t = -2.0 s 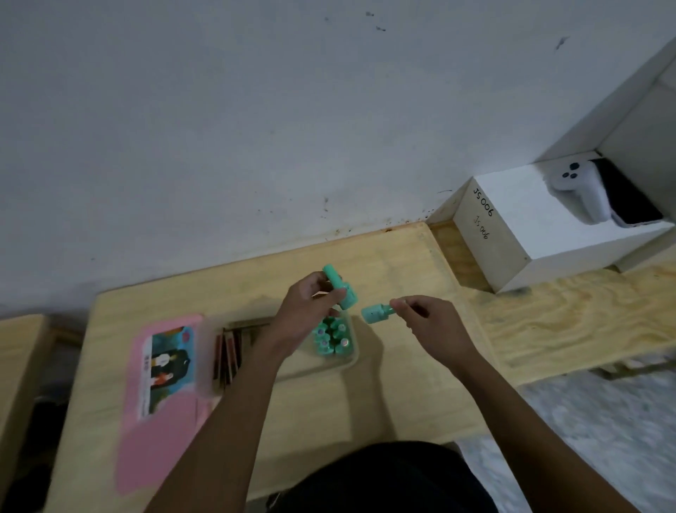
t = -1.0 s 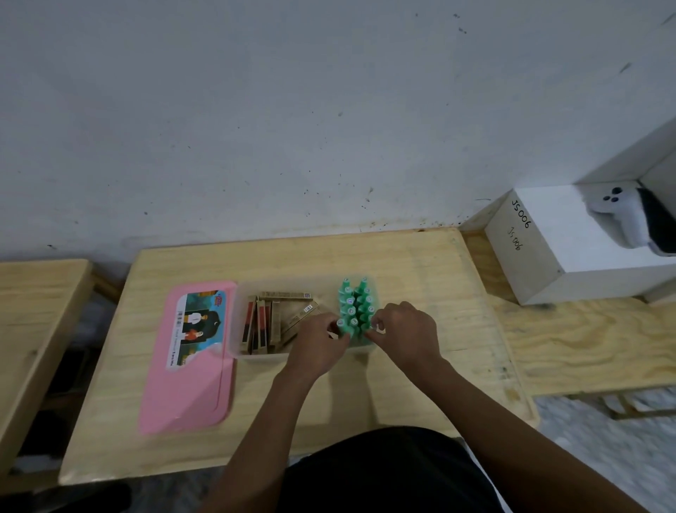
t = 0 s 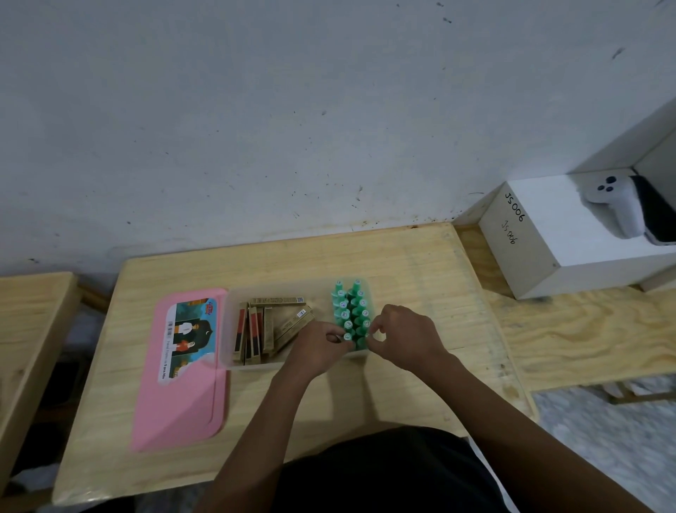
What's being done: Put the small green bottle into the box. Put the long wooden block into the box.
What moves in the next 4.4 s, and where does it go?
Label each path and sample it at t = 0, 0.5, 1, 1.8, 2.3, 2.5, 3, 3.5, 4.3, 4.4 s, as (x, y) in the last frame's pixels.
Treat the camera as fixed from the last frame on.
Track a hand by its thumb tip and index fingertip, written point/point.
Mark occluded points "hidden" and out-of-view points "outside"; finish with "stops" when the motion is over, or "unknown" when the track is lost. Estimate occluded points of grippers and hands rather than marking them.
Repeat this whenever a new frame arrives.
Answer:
long wooden block: (277, 301) (277, 301) (277, 301) (277, 301) (277, 301) (277, 301) (273, 302) (280, 309) (276, 319) (274, 321)
left hand: (354, 341)/(351, 334) (353, 340)/(347, 333) (295, 313)/(290, 307) (223, 330)/(223, 335) (218, 339)/(226, 334) (224, 331)/(226, 333) stops
right hand: (365, 332)/(368, 328) (364, 334)/(368, 329) (355, 318)/(354, 320) (276, 329)/(277, 338) (248, 320)/(269, 311) (243, 321)/(264, 318) (278, 312)/(278, 296) (287, 311)/(288, 303) (283, 319)/(275, 314) (280, 323)/(274, 317)

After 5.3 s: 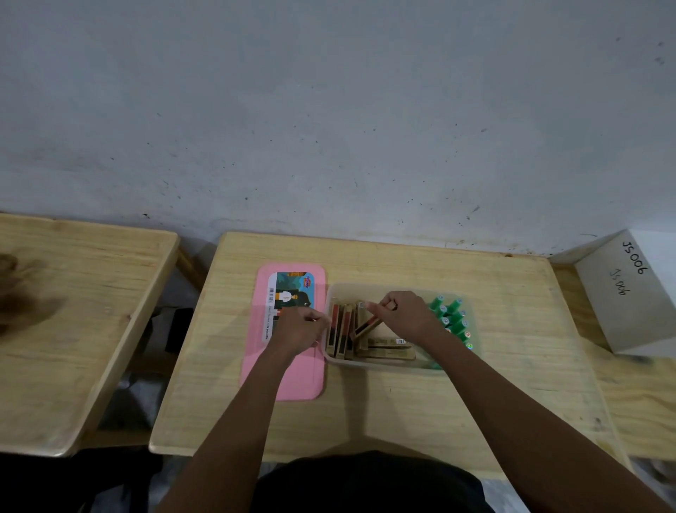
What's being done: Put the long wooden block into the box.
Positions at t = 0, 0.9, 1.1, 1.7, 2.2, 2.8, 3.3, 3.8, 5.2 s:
long wooden block: (372, 322) (353, 331) stops
long wooden block: (387, 343) hidden hidden hidden (375, 317) (366, 331) (357, 330) stops
long wooden block: (386, 353) (386, 353) (386, 353) (386, 353) (386, 353) (386, 353) (386, 353) (386, 353) (392, 324)
right hand: (366, 301)/(381, 316) (350, 312)/(359, 308) (350, 316)/(351, 316) (356, 334)/(369, 322) (386, 319)/(377, 330) (366, 327)/(364, 338) (361, 331)/(368, 349) (387, 327)/(375, 323) (387, 307)/(374, 311)

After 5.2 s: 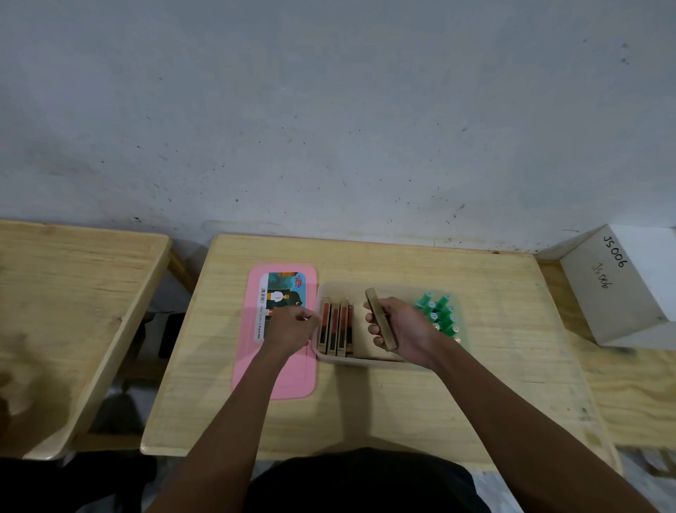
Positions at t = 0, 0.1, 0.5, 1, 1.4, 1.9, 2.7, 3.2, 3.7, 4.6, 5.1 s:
long wooden block: (380, 318) (382, 318) (380, 320) (368, 327) (370, 323) (353, 317) (349, 324) stops
long wooden block: (374, 359) (374, 359) (374, 359) (374, 359) (374, 359) (374, 359) (374, 359) (374, 359) (374, 359) (372, 353) (373, 321)
right hand: (376, 303)/(364, 307) (374, 300)/(365, 306) (375, 301)/(366, 311) (367, 313)/(362, 329) (374, 324)/(378, 311) (349, 323)/(359, 303) (356, 307)/(357, 297) (368, 327)/(365, 318) (377, 352)/(370, 348) (383, 353)/(373, 343) (373, 316)/(365, 311)

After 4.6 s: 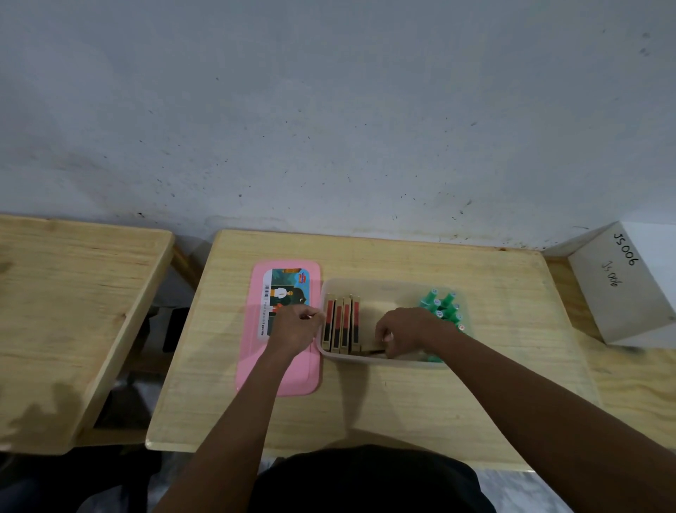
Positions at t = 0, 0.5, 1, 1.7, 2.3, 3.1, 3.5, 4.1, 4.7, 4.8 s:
long wooden block: (376, 351) (378, 319) (379, 321) (382, 337) (362, 323) (363, 323) (362, 323) (360, 327) (361, 334) (361, 334)
right hand: (387, 351)/(377, 341) (378, 314)/(370, 309) (380, 314)/(370, 312) (382, 336)/(381, 312) (363, 320)/(364, 307) (366, 301)/(355, 297) (365, 307)/(353, 298) (371, 324)/(363, 308) (348, 301)/(342, 289) (346, 306)/(337, 291)

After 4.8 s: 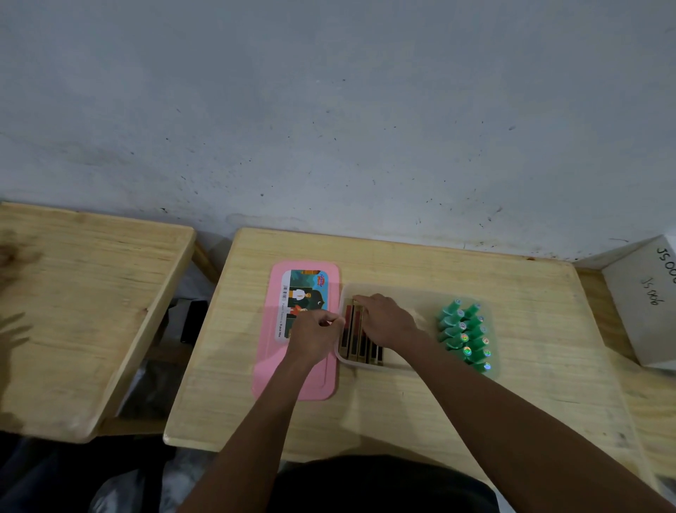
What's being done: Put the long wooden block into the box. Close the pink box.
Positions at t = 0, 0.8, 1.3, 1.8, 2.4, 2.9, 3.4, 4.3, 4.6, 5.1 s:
pink lid with picture sticker: (298, 329) (298, 329) (298, 329) (298, 329) (298, 329) (298, 307) (368, 254) (412, 330) stops
left hand: (342, 318)/(341, 317) (341, 318)/(341, 317) (340, 319)/(340, 316) (340, 318)/(340, 315) (296, 333)/(266, 337) (275, 290)/(274, 303) (353, 277)/(347, 274) (348, 313)/(337, 325) (353, 310)/(339, 321) (368, 311)/(351, 283)
right hand: (365, 312)/(356, 296) (362, 302)/(357, 299) (375, 328)/(375, 323) (369, 333)/(374, 336) (370, 374)/(370, 368) (373, 342)/(368, 347) (425, 286)/(421, 274) (476, 308)/(488, 312) (481, 308)/(505, 305) (471, 309)/(473, 293)

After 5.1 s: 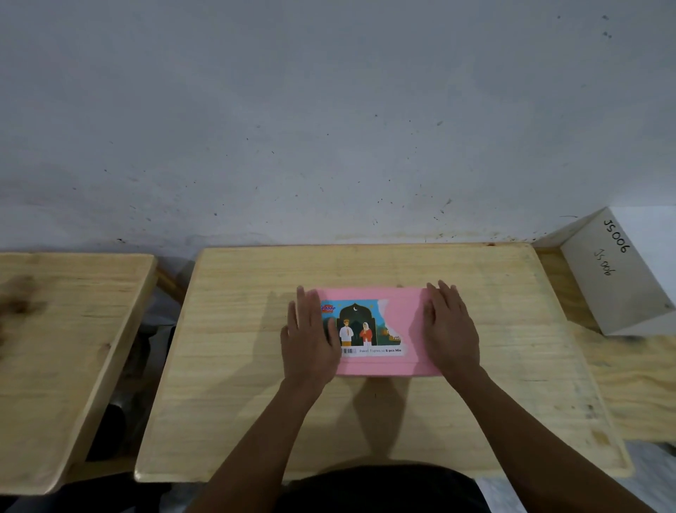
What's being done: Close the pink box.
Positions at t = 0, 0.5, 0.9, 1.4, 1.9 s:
pink lid with picture sticker: (378, 331) (378, 331) (380, 331) (384, 290) (376, 258)
clear plastic box: (378, 344) (378, 344) (382, 342) (388, 296) (380, 260)
left hand: (330, 318)/(311, 292) (334, 316)/(319, 292) (310, 314)/(301, 306) (314, 277)/(318, 286) (314, 246)/(319, 257)
right hand: (431, 303)/(433, 286) (426, 303)/(433, 287) (451, 308)/(453, 295) (450, 279)/(440, 264) (435, 247)/(427, 235)

